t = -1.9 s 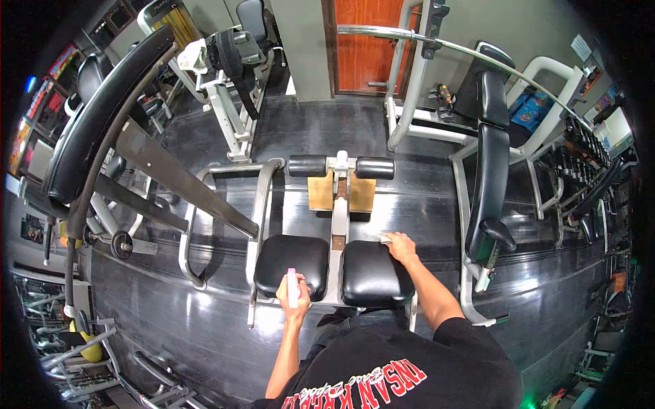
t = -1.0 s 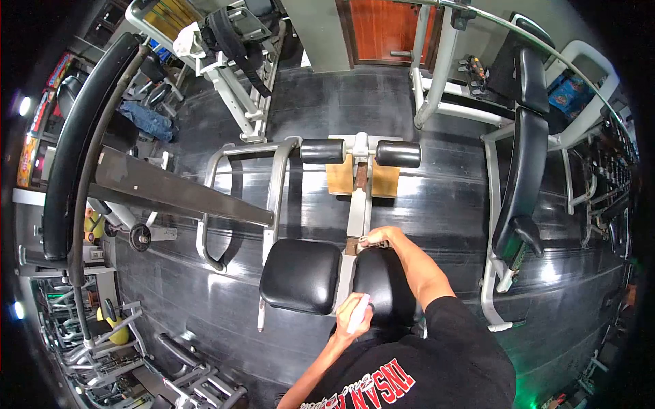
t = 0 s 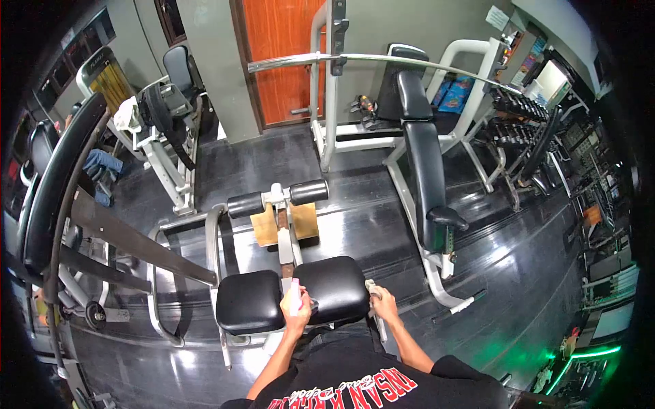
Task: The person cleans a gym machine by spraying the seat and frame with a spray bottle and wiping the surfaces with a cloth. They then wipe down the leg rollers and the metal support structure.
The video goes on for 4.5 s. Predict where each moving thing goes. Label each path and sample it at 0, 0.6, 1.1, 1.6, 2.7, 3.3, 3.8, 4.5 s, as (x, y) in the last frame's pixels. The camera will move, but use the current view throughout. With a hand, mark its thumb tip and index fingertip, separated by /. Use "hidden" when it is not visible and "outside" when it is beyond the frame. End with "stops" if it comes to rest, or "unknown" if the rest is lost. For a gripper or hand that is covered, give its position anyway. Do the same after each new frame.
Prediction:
clear spray bottle with pink nozzle: (297, 299) (268, 331) (257, 349) (253, 361) (262, 361) (271, 353) (272, 343) (273, 339)
beige cleaning cloth: (372, 289) (379, 300) (327, 322) (327, 297) (295, 293) (286, 282) (304, 260) (307, 304)
left hand: (305, 291)/(304, 287) (274, 318)/(272, 316) (258, 337)/(254, 333) (251, 348)/(247, 345) (260, 349)/(257, 347) (271, 340)/(268, 338) (274, 329)/(271, 327) (276, 324)/(272, 320)
right hand: (373, 292)/(372, 285) (387, 294)/(387, 289) (325, 315)/(337, 309) (330, 303)/(329, 290) (291, 300)/(292, 297) (295, 277)/(288, 281) (310, 259)/(302, 258) (318, 307)/(301, 311)

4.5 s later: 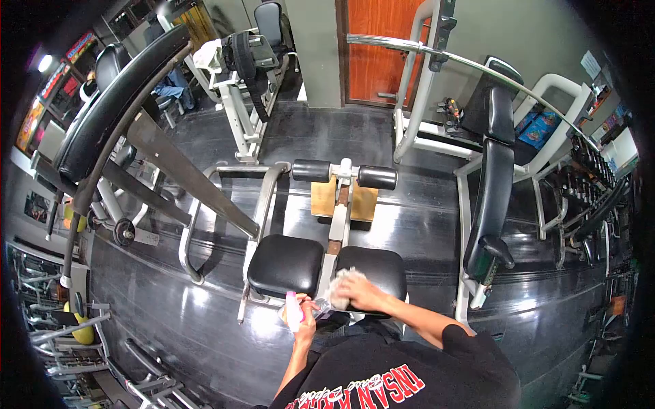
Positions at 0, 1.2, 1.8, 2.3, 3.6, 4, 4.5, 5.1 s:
clear spray bottle with pink nozzle: (298, 311) (303, 305) (301, 305) (309, 306) (345, 294) (346, 294) (347, 290) (346, 288)
beige cleaning cloth: (343, 287) (363, 275) (380, 284) (400, 268) (385, 244) (334, 243) (391, 244) (407, 298)
left hand: (306, 298)/(305, 293) (315, 296)/(310, 288) (313, 296)/(309, 287) (319, 296)/(319, 291) (356, 282)/(355, 282) (355, 282)/(353, 280) (358, 282)/(356, 277) (362, 284)/(357, 280)
right hand: (352, 294)/(335, 292) (369, 284)/(357, 276) (387, 290)/(377, 281) (405, 273)/(404, 262) (383, 242)/(380, 241) (334, 241)/(332, 240) (388, 242)/(388, 239) (404, 303)/(411, 297)

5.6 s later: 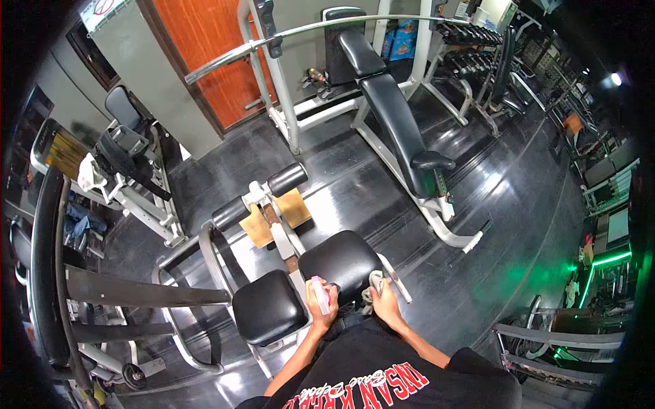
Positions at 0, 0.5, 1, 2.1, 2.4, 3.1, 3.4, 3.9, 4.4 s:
clear spray bottle with pink nozzle: (321, 296) (317, 288) (308, 278) (309, 285) (295, 290) (276, 310) (264, 322) (260, 332) (262, 329)
beige cleaning cloth: (372, 287) (379, 257) (359, 231) (360, 245) (346, 257) (322, 270) (316, 285) (314, 273) (320, 272)
left hand: (332, 283)/(324, 280) (329, 275)/(324, 275) (315, 267)/(311, 264) (315, 274)/(314, 272) (303, 276)/(301, 275) (283, 297)/(281, 296) (269, 308)/(266, 306) (263, 318)/(260, 317) (266, 318)/(262, 315)
right hand: (371, 286)/(378, 281) (384, 254)/(384, 244) (362, 231)/(361, 227) (370, 253)/(359, 243) (355, 255)/(343, 251) (329, 272)/(317, 269) (331, 282)/(310, 280) (329, 275)/(310, 268) (335, 270)/(316, 261)

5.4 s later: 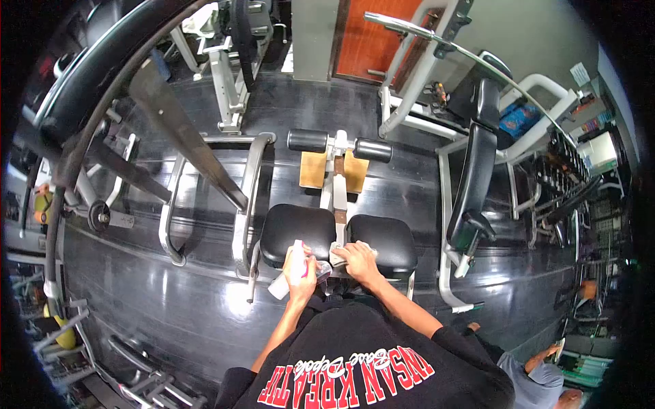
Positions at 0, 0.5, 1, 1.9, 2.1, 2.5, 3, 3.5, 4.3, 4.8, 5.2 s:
clear spray bottle with pink nozzle: (301, 265) (312, 304) (365, 348) (383, 332) (401, 323) (419, 345) (420, 345) (424, 337) (423, 336) (415, 344) (419, 328)
beige cleaning cloth: (340, 255) (402, 271) (412, 297) (428, 268) (427, 265) (361, 271) (413, 271) (396, 222) (391, 269) (382, 275) (433, 256)
left hand: (311, 254)/(310, 250) (318, 291)/(315, 284) (370, 338)/(363, 328) (387, 322)/(385, 315) (404, 314)/(398, 305) (418, 335)/(413, 331) (418, 336)/(416, 333) (423, 329)/(421, 325) (420, 327)/(419, 324) (412, 336)/(408, 335) (418, 318)/(415, 315)
right hand: (347, 258)/(336, 250) (411, 273)/(401, 268) (415, 290)/(414, 281) (434, 272)/(428, 264) (432, 269)/(429, 259) (368, 279)/(358, 278) (423, 277)/(415, 278) (392, 224)/(390, 216) (399, 275)/(393, 266) (390, 290)/(383, 287) (437, 251)/(426, 249)

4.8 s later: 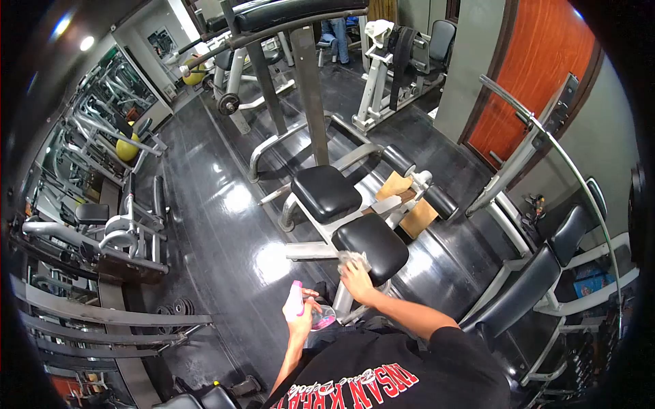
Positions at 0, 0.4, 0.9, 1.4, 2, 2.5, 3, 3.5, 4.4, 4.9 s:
clear spray bottle with pink nozzle: (304, 305) (320, 295) (324, 305) (328, 299) (320, 301) (330, 292) (332, 295) (335, 298) (337, 301) (327, 311)
beige cleaning cloth: (351, 262) (405, 293) (407, 268) (377, 289) (356, 256) (382, 279) (410, 250) (372, 210) (381, 243) (399, 225)
left hand: (310, 295)/(307, 288) (328, 287)/(328, 280) (333, 297)/(333, 289) (333, 289)/(333, 283) (326, 290)/(326, 284) (337, 281)/(337, 276) (338, 285)/(337, 280) (341, 292)/(341, 286) (344, 292)/(341, 285) (336, 302)/(332, 296)
right hand: (345, 280)/(344, 274) (412, 293)/(404, 282) (401, 266)/(405, 260) (380, 284)/(377, 275) (355, 273)/(349, 265) (391, 294)/(378, 288) (411, 247)/(410, 245) (373, 208)/(373, 205) (391, 251)/(382, 243) (403, 233)/(402, 220)

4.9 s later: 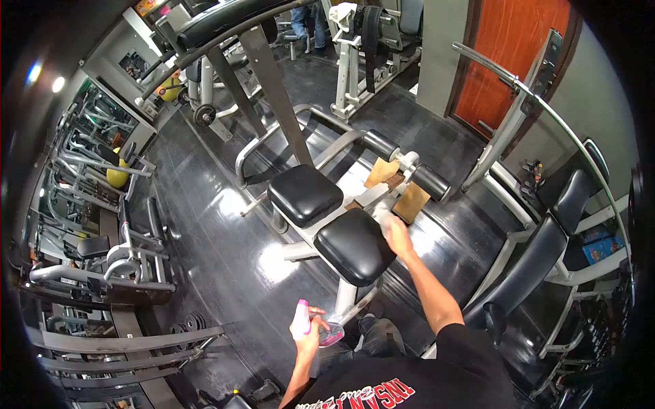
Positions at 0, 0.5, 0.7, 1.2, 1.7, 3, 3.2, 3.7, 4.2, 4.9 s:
clear spray bottle with pink nozzle: (310, 323) (295, 337) (294, 340) (295, 357) (310, 357) (313, 364) (315, 357) (312, 359) (315, 352) (310, 361)
beige cleaning cloth: (383, 218) (410, 270) (395, 299) (377, 341) (380, 357) (361, 301) (337, 325) (383, 278) (336, 337) (348, 311)
left hand: (318, 313)/(313, 307) (301, 327)/(299, 320) (299, 331)/(296, 322) (305, 350)/(304, 346) (322, 355)/(320, 351) (323, 355)/(321, 352) (323, 348)/(322, 344) (320, 352)/(317, 347) (324, 344)/(323, 340) (317, 353)/(314, 343)
right hand: (389, 226)/(385, 213) (414, 260)/(414, 255) (408, 293)/(405, 288) (391, 340)/(384, 332) (395, 357)/(388, 349) (363, 314)/(355, 303) (352, 326)/(339, 319) (383, 282)/(385, 272) (345, 334)/(332, 323) (363, 300)/(358, 286)

